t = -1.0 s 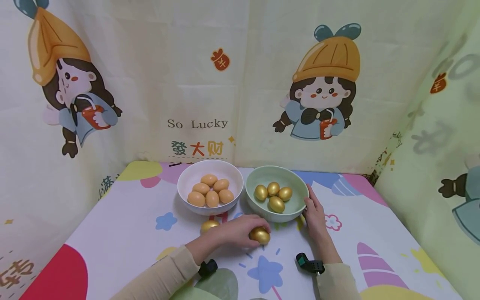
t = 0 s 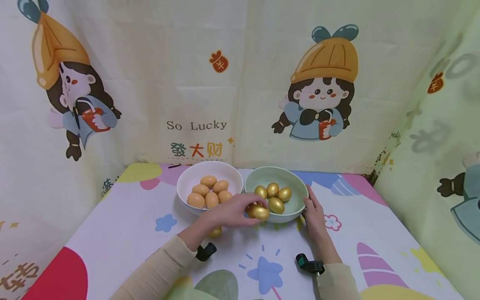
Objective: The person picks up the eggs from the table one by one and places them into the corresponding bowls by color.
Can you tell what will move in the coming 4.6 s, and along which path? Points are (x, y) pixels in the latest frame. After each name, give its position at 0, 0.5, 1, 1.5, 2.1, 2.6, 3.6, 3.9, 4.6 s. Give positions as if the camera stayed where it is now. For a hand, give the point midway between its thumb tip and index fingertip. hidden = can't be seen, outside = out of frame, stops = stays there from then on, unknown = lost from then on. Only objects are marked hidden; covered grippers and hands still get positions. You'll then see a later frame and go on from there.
golden egg: (258, 212) (264, 199) (269, 190) (271, 185) (273, 189) (274, 192) (273, 198) stops
left hand: (263, 218) (268, 203) (274, 192) (276, 189) (277, 192) (277, 194) (275, 201) (274, 202) (275, 196)

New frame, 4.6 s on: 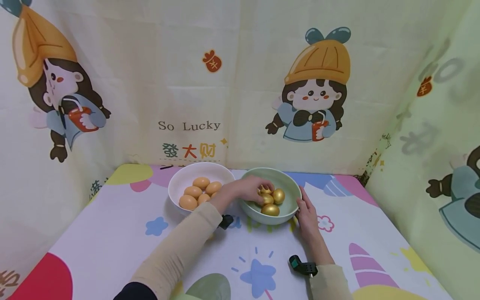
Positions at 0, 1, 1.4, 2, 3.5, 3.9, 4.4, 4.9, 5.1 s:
golden egg: hidden (204, 232) (204, 232) (204, 232) (204, 239) (204, 240) (214, 236) (237, 215) (250, 208)
left hand: (268, 198) (237, 212) (223, 228) (217, 240) (207, 244) (208, 245) (217, 241) (240, 220) (253, 213)

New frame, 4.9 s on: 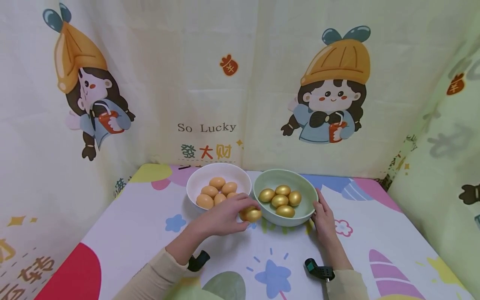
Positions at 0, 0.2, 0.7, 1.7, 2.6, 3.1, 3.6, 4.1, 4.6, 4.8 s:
golden egg: (251, 214) (264, 208) (278, 196) (287, 198) (291, 202) (293, 205) stops
left hand: (255, 219) (267, 213) (283, 199) (291, 202) (294, 206) (295, 208) (297, 209) (297, 208) (295, 206) (295, 205)

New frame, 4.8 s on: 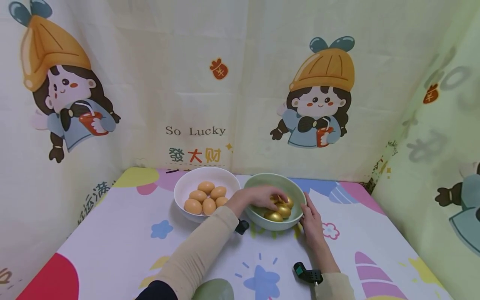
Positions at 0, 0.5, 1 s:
left hand: (283, 209) (280, 202) (270, 202)

